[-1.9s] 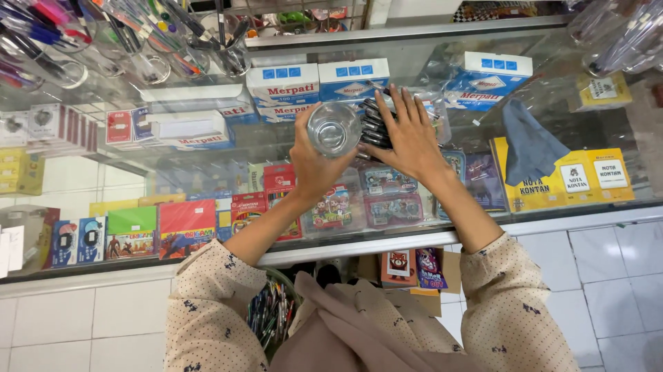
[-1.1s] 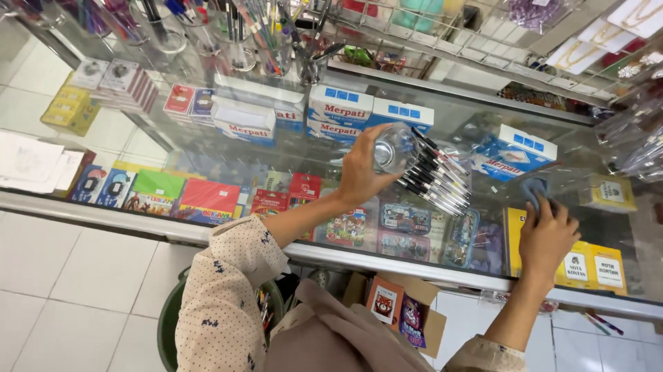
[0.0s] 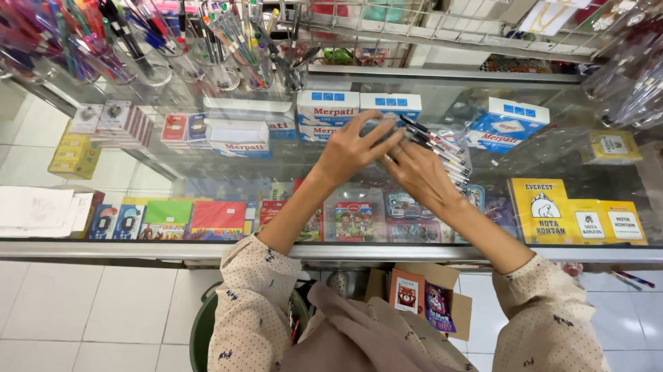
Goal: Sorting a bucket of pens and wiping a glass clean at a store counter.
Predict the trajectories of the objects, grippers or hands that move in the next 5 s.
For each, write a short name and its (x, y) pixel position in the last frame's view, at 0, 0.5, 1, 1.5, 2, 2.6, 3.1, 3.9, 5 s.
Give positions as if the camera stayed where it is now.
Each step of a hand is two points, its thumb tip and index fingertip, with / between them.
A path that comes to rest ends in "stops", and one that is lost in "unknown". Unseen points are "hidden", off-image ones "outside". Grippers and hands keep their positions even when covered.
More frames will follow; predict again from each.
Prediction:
clear drinking glass: (378, 134) (363, 135) (363, 161) (363, 161) (358, 158) (360, 162) (393, 193) (394, 195) (368, 153)
blue-grey cloth: (385, 134) (370, 142) (382, 185) (368, 167) (382, 178) (376, 155) (427, 198) (441, 172) (382, 177)
left hand: (378, 143)/(399, 130) (364, 163)/(358, 116) (380, 191)/(386, 147) (387, 180)/(376, 143) (380, 183)/(374, 142) (382, 178)/(364, 136) (408, 218)/(402, 171) (404, 211)/(410, 173) (388, 171)/(362, 126)
right hand: (393, 161)/(385, 148) (368, 157)/(368, 148) (388, 174)/(378, 156) (368, 181)/(367, 168) (386, 168)/(374, 155) (381, 183)/(381, 158) (420, 210)/(415, 198) (429, 167)/(433, 168) (395, 163)/(382, 146)

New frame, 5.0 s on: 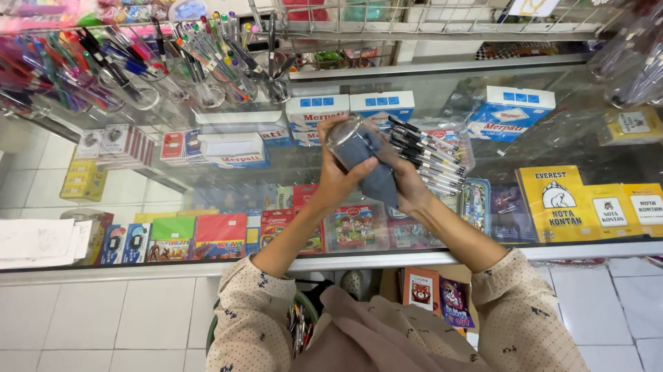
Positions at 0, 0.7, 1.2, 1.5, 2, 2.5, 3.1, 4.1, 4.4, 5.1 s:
clear drinking glass: (354, 145) (302, 164) (265, 140) (303, 133) (352, 147) (322, 136) (299, 155) (368, 163) (378, 170) (388, 167)
blue-grey cloth: (371, 168) (334, 176) (501, 93) (546, 168) stops
bunch of black-capped pens: (425, 157) (425, 157) (425, 157) (425, 157) (390, 149) (380, 139) (354, 119) (488, 103) (442, 108) (426, 134)
left hand: (376, 162)/(346, 118) (331, 170)/(288, 137) (248, 138)/(254, 121) (292, 131)/(299, 117) (371, 174)/(354, 111) (346, 143)/(315, 112) (323, 153)/(278, 131) (366, 187)/(350, 131) (382, 182)/(373, 142) (383, 160)/(378, 138)
right hand: (383, 152)/(369, 136) (340, 169)/(321, 160) (498, 106)/(508, 86) (427, 136)/(448, 103) (370, 129)/(371, 129) (393, 178)/(402, 106) (355, 142)/(357, 111) (388, 90)/(382, 104) (398, 97)/(395, 109) (374, 137)/(397, 89)

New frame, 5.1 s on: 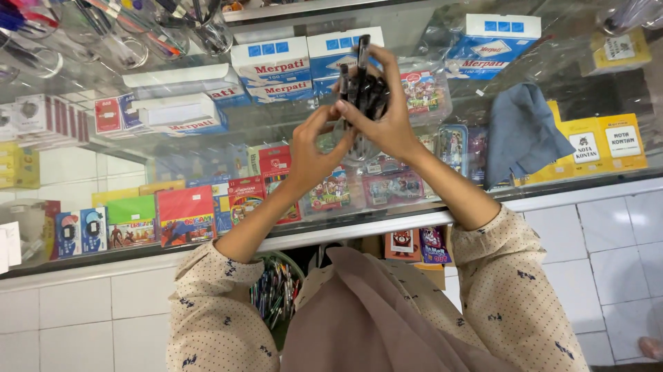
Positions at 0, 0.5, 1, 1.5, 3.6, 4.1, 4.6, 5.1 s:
clear drinking glass: (357, 136) (360, 141) (355, 138) (329, 117) (498, 14) (499, 31) hidden hidden
bunch of black-capped pens: (363, 93) (359, 110) (346, 108) (321, 78) hidden hidden hidden hidden
left hand: (352, 130)/(345, 107) (352, 127)/(337, 104) (347, 132)/(344, 116) (312, 121)/(306, 95) (148, 361)/(149, 348) (168, 346)/(170, 333) (184, 362)/(187, 348) (157, 353)/(151, 342)
right hand: (337, 105)/(357, 51) (371, 76)/(358, 66) (349, 108)/(336, 91) (351, 133)/(362, 103) (479, 24)/(510, 3) (464, 29)/(493, 20) (414, 139)/(413, 131) outside

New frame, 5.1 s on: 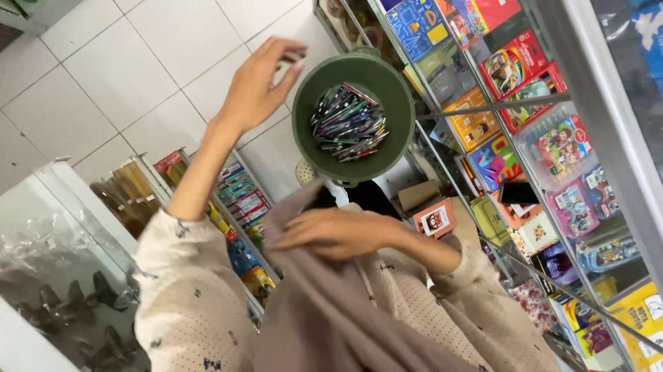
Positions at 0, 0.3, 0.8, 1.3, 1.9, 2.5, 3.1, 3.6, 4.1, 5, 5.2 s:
small handful of black and clear pens: hidden hidden hidden hidden (304, 145) (327, 145) (329, 140) (322, 151) (305, 152) (310, 149) (311, 147)
left hand: (301, 67)/(302, 50) (381, 47)/(388, 34) (318, 144)/(319, 140) (315, 140)/(317, 138) (302, 137)/(310, 140) (324, 136)/(333, 133) (325, 132)/(333, 128) (317, 143)/(325, 146) (306, 141)/(313, 141) (315, 146)/(320, 144) (316, 146)/(321, 143)
right hand: (315, 251)/(274, 247) (269, 292)/(260, 300) (326, 108)/(324, 95) (320, 128)/(320, 125) (316, 134)/(315, 135) (367, 116)/(368, 109) (358, 136)/(359, 123) (334, 150)/(334, 144) (327, 132)/(319, 130) (344, 134)/(350, 104) (346, 137)/(345, 106)

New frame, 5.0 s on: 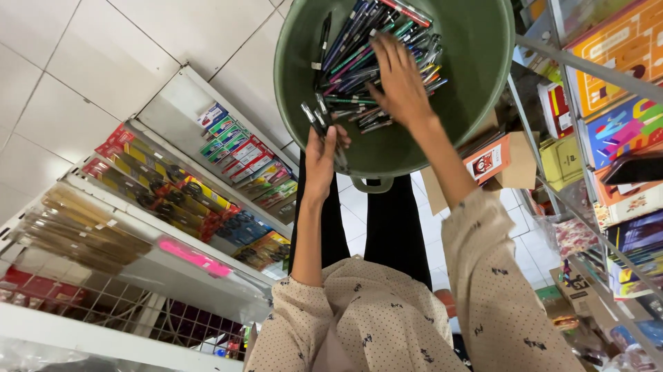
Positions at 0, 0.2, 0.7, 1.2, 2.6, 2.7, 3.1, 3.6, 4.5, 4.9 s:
small handful of black and clear pens: (324, 129) (326, 127) (321, 127) (321, 129) (323, 130) (322, 130) (326, 125) (326, 127) (305, 136) (306, 137)
pile of assorted coloured pens: (378, 64) (376, 64) (378, 63) (368, 71) (371, 73) (371, 73) (371, 75) stops
left hand: (331, 127)/(337, 117) (333, 127)/(338, 115) (327, 127)/(331, 117) (329, 128)/(333, 118) (329, 129)/(334, 119) (328, 128)/(333, 118) (332, 128)/(337, 117) (332, 127)/(339, 118) (307, 131)/(316, 127) (308, 131)/(318, 127)
right hand: (368, 85)/(374, 38) (368, 86)/(364, 37) (391, 117)/(380, 101) (398, 44)/(387, 23) (406, 26)/(408, 17) unknown

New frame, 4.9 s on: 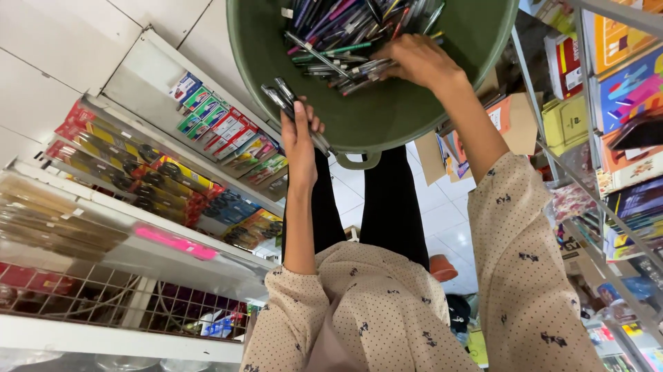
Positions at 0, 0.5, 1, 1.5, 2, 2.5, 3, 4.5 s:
small handful of black and clear pens: (294, 112) (305, 111) (276, 115) (283, 117) (282, 117) (283, 116) stops
left hand: (296, 104)/(307, 99) (310, 102)/(317, 97) (281, 107)/(295, 122) (283, 105)/(298, 110) (283, 106)/(298, 107) (285, 105)/(299, 106) (286, 105)/(300, 105) (294, 104)/(300, 109)
right hand: (383, 76)/(375, 58) (361, 95)/(372, 91) (356, 97)/(356, 74) (357, 71)/(355, 47) (400, 3)/(413, 2) outside/(419, 1) outside (329, 74)/(332, 63)

